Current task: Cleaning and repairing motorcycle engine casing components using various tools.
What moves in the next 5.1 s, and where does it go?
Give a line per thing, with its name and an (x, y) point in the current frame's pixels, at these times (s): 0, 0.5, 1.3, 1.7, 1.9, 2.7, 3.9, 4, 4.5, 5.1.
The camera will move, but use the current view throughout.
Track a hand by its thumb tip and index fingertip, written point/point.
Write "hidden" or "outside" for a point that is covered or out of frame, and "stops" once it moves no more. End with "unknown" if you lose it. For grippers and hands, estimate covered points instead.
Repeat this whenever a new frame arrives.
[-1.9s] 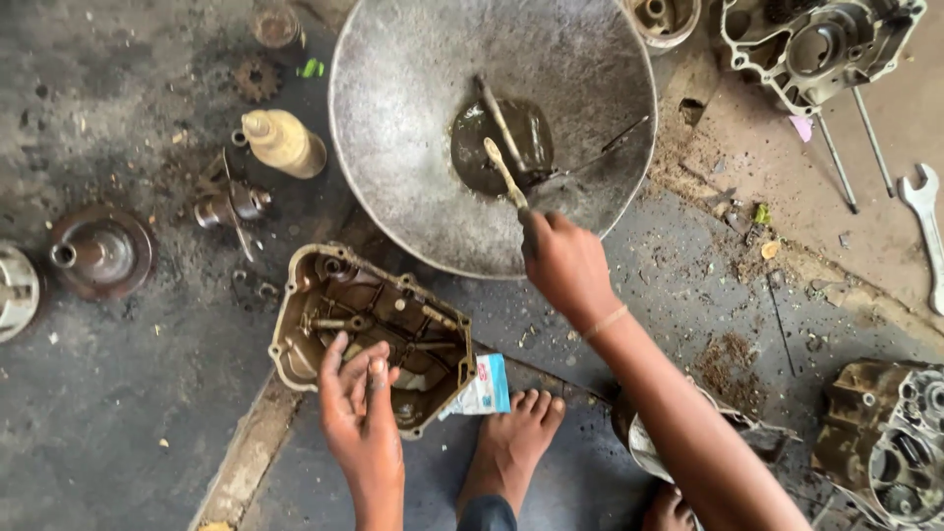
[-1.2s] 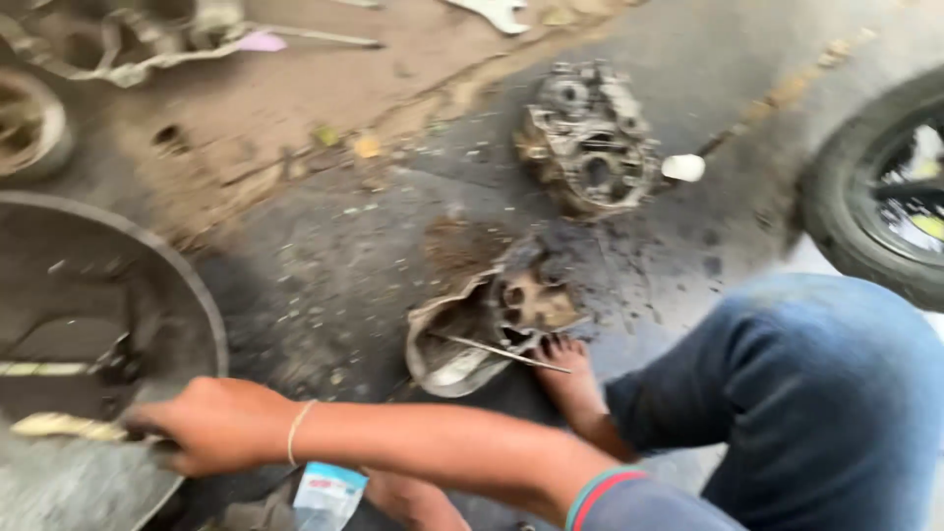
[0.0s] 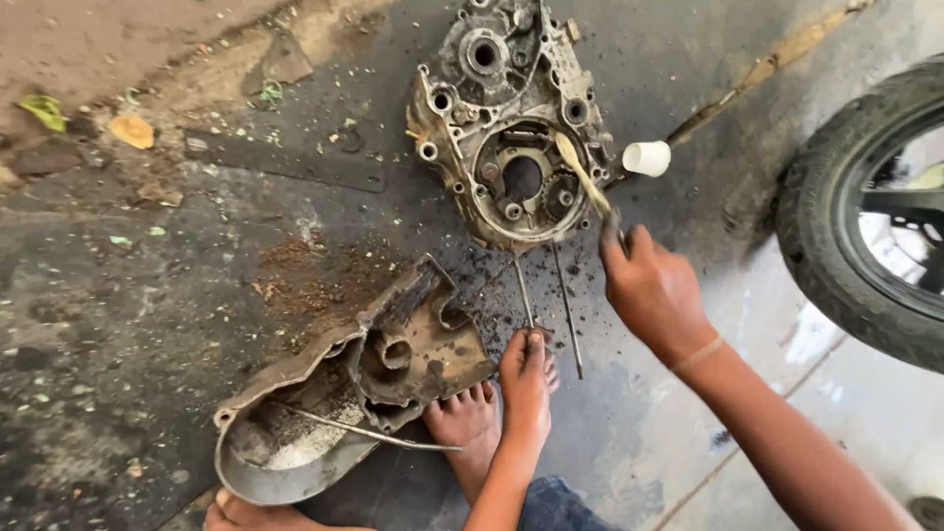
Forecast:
dirty cream toothbrush: (588, 186) (595, 204) (559, 160) (537, 178) (550, 169) (523, 182) (579, 184) (541, 199) (542, 194) (553, 189)
left hand: (539, 339)/(550, 348) (541, 339)/(551, 335) (545, 339)/(554, 326) (544, 337)/(551, 324) (545, 335)/(555, 323) (546, 334)/(556, 328) (543, 336)/(548, 318) stops
right hand: (624, 261)/(611, 231) (621, 272)/(613, 241) (618, 221)/(605, 196) (605, 229)/(584, 202) (600, 229)/(581, 198) (538, 254)/(538, 246) (595, 246)/(596, 225) (580, 255)/(579, 238) (571, 243)/(564, 211) (580, 255)/(570, 217)

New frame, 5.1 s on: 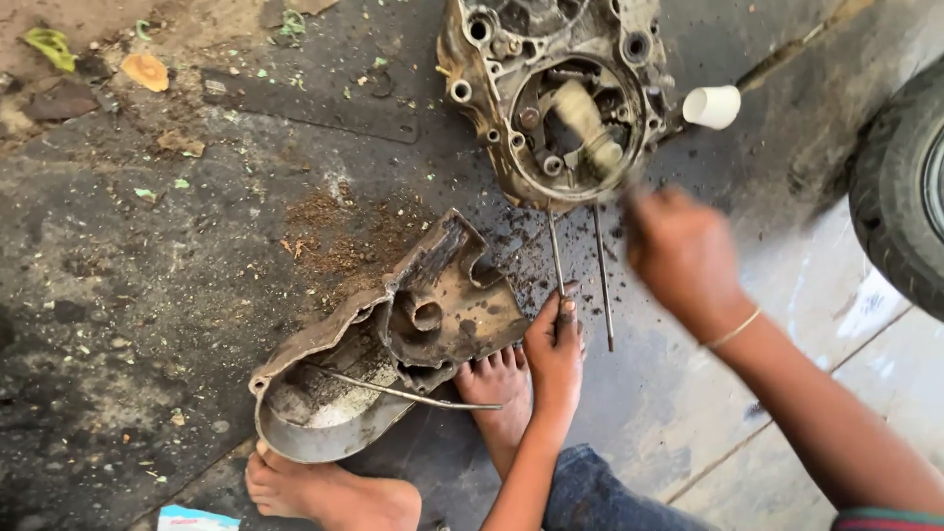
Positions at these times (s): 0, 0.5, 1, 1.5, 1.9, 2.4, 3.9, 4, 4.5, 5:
dirty cream toothbrush: (602, 152) (649, 156) (746, 187) (743, 190) (726, 197) (681, 257) (695, 238) (700, 238) (738, 176) (655, 145)
crankcase half with two long studs: (555, 81) (555, 82) (576, 65) outside outside (769, 48) outside (636, 15) (611, 51) (596, 61)
left hand: (573, 311)/(576, 289) (571, 311)/(577, 292) (573, 312)/(585, 303) (583, 279)/(597, 261) (630, 311)/(597, 257) (583, 298)/(583, 219) (621, 292)/(638, 237) (620, 293)/(631, 244) (604, 294)/(613, 291) (589, 296)/(585, 292)
right hand: (626, 226)/(619, 185) (674, 229)/(675, 193) (739, 243)/(746, 226) (735, 246)/(737, 227) (722, 253)/(722, 235) (688, 284)/(681, 276) (698, 276)/(692, 271) (703, 273)/(696, 271) (731, 234)/(734, 214) (669, 204)/(681, 167)

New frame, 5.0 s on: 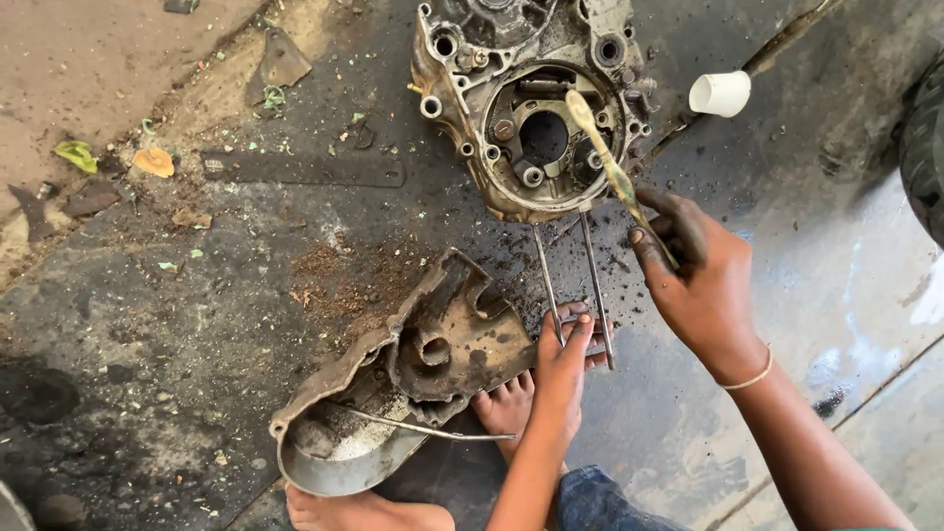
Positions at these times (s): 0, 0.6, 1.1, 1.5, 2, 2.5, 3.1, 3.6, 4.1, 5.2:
dirty cream toothbrush: (614, 171) (585, 237) (497, 267) (482, 269) (454, 270) (471, 233) (457, 263) (472, 276) (486, 294) outside
elongated engine side cover: (395, 376) (395, 376) (395, 376) (383, 339) (357, 354) (354, 355) (356, 359) (356, 352) (361, 352) (392, 503)
left hand: (584, 319)/(582, 311) (607, 371)/(530, 333) (309, 417)/(268, 408) (289, 408)/(263, 381) (263, 437)/(234, 411) (260, 439)/(229, 415) (263, 439)/(224, 409) (264, 439)/(222, 409) (261, 435)/(221, 409) outside
right hand: (638, 233)/(646, 192) (585, 335)/(555, 301) (521, 326)/(515, 297) (511, 333)/(498, 295) (503, 326)/(477, 288) (506, 321)/(483, 284) (500, 320)/(477, 279) (494, 330)/(488, 335) (512, 346)/(507, 360) outside

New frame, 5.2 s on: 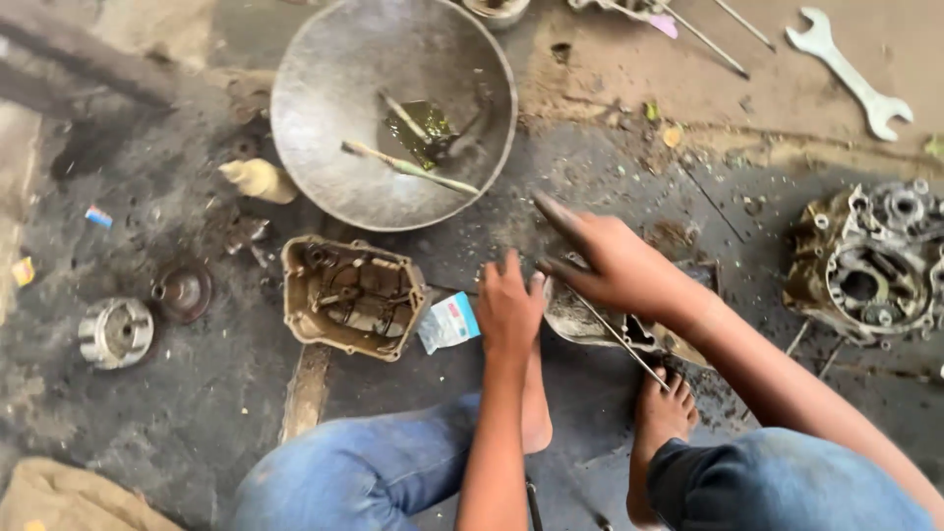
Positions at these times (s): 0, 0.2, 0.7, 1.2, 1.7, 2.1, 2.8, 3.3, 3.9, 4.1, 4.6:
left hand: (539, 272)/(511, 248) (540, 272)/(509, 246) (532, 374)/(524, 350) (648, 494)/(646, 430) (656, 501)/(661, 437) (610, 406)/(614, 370) (577, 367)/(579, 337) (570, 375)/(573, 343) (565, 377)/(571, 345) (567, 377)/(573, 346) (576, 371)/(581, 338)
right hand: (546, 259)/(544, 178) (629, 309)/(611, 230) outside/(700, 435) (793, 470)/(816, 404) (844, 417)/(875, 366) (831, 412)/(848, 357) (878, 400)/(893, 354) (876, 406)/(897, 363) (873, 418)/(886, 373) (872, 404)/(887, 364) (887, 362)/(909, 328)

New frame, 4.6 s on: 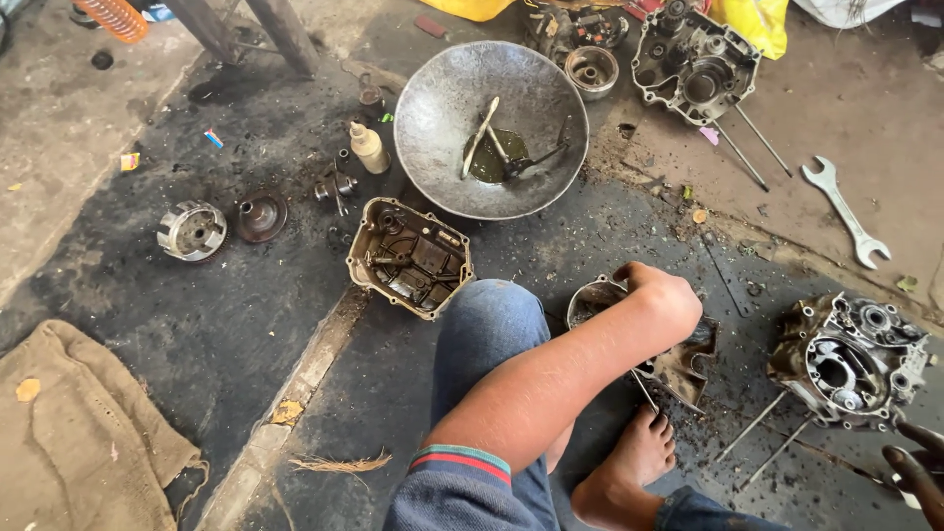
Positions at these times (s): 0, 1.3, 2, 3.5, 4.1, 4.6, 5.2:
right hand: (887, 447)/(906, 426) (873, 452)/(886, 420) (883, 461)/(894, 431) (879, 460)/(896, 431) (876, 463)/(892, 433) (839, 432)/(857, 406) (851, 450)/(872, 430)

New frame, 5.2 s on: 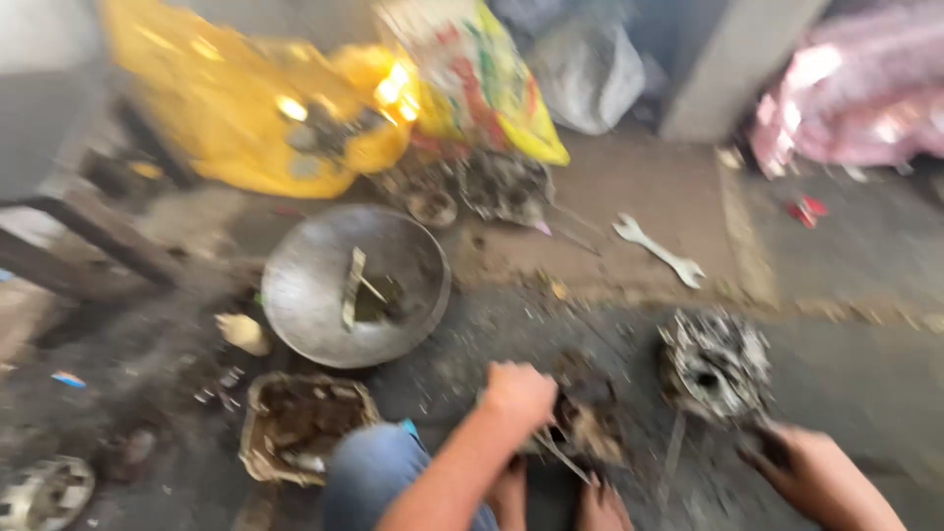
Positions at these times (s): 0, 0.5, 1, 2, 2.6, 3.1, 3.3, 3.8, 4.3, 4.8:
thin bent metal rod: (562, 457) (562, 457) (562, 457) (562, 457) (562, 457) (562, 457) (562, 457) (562, 457) (554, 415) hidden
left hand: (549, 414)/(540, 390) (555, 411)/(546, 380) (560, 411)/(550, 379) (547, 407)/(538, 377) (551, 403)/(541, 374) (575, 410)/(566, 377) (575, 404)/(564, 372) (554, 398)/(543, 366) (534, 385)/(526, 357) (528, 380)/(521, 353)
right hand: (744, 449)/(751, 423) (782, 466)/(784, 437) (773, 467)/(774, 438) (765, 459)/(767, 429) (760, 448)/(756, 420) (754, 452)/(748, 422) (752, 459)/(749, 428) (727, 454)/(732, 423) (575, 443)/(585, 428) (615, 431)/(615, 421)

